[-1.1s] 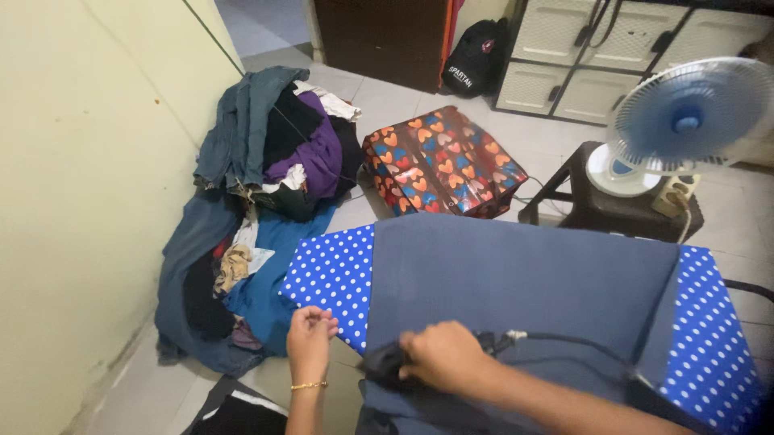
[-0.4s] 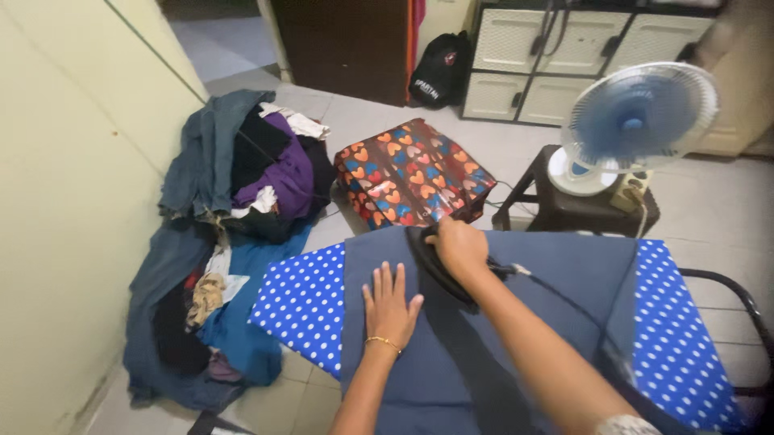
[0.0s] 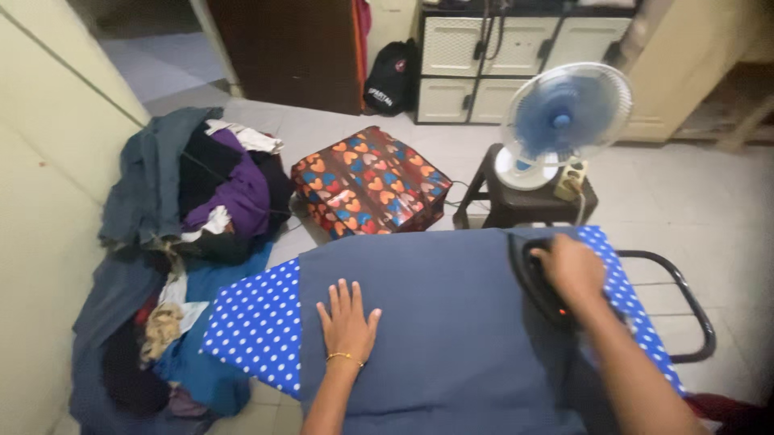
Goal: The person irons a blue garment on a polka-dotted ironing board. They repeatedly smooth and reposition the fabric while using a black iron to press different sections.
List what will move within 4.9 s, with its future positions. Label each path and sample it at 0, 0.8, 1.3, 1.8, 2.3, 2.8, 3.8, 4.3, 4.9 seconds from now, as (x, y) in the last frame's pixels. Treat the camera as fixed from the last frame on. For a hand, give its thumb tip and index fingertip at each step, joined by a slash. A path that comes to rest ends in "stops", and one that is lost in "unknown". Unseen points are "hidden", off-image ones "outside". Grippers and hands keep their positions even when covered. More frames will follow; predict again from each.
black clothes iron: (548, 285) (608, 306) (662, 303) (673, 308) stops
blue-gray garment: (441, 332) (441, 332) (441, 332) (441, 332) (454, 337) (455, 344) (443, 333) (442, 318) (439, 312)
left hand: (378, 311)/(353, 282) (525, 335)/(503, 294) (611, 374)/(592, 329) (401, 305)/(380, 283) (332, 314)/(314, 297) (314, 345)/(329, 315) (485, 366)/(476, 319) (487, 312)/(477, 276) (484, 289)/(476, 255)
right hand: (529, 252)/(551, 254) (602, 272)/(629, 274) (665, 266)/(689, 272) (605, 277)/(613, 265) (590, 303)/(583, 277) (603, 336)/(583, 295) (577, 284)/(561, 257) (596, 242)/(599, 240) (596, 229)/(602, 240)

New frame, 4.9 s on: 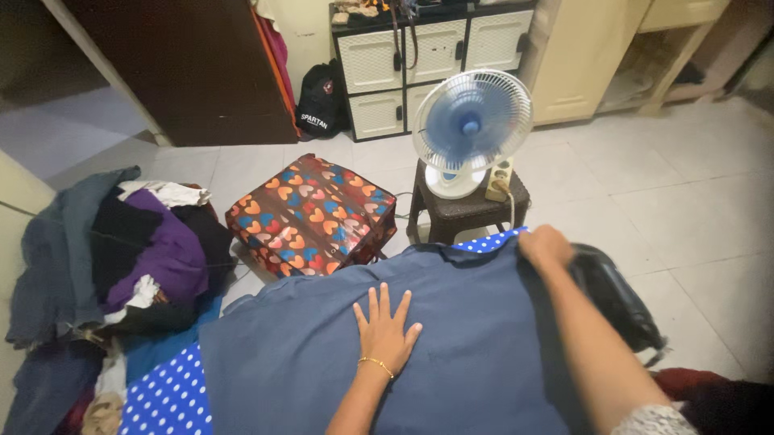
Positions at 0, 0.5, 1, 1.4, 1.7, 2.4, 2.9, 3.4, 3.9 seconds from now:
black clothes iron: (612, 300) (612, 300) (612, 300) (612, 300) (608, 294) (497, 336) (525, 281) (551, 307) (548, 290)
blue-gray garment: (387, 353) (386, 355) (385, 332) (390, 328) (389, 339) stops
left hand: (420, 326)/(406, 290) (432, 294)/(428, 281) (469, 264)/(464, 240) (472, 266)/(485, 242) (480, 280)/(483, 258) (407, 310)/(394, 279) stops
right hand: (528, 235)/(537, 243) (514, 255)/(512, 256) (510, 256)/(499, 237) (574, 248)/(591, 236) (598, 255)/(621, 257) (480, 324)/(498, 307) (515, 245)/(538, 246) (544, 274)/(566, 280) (538, 254)/(560, 258)

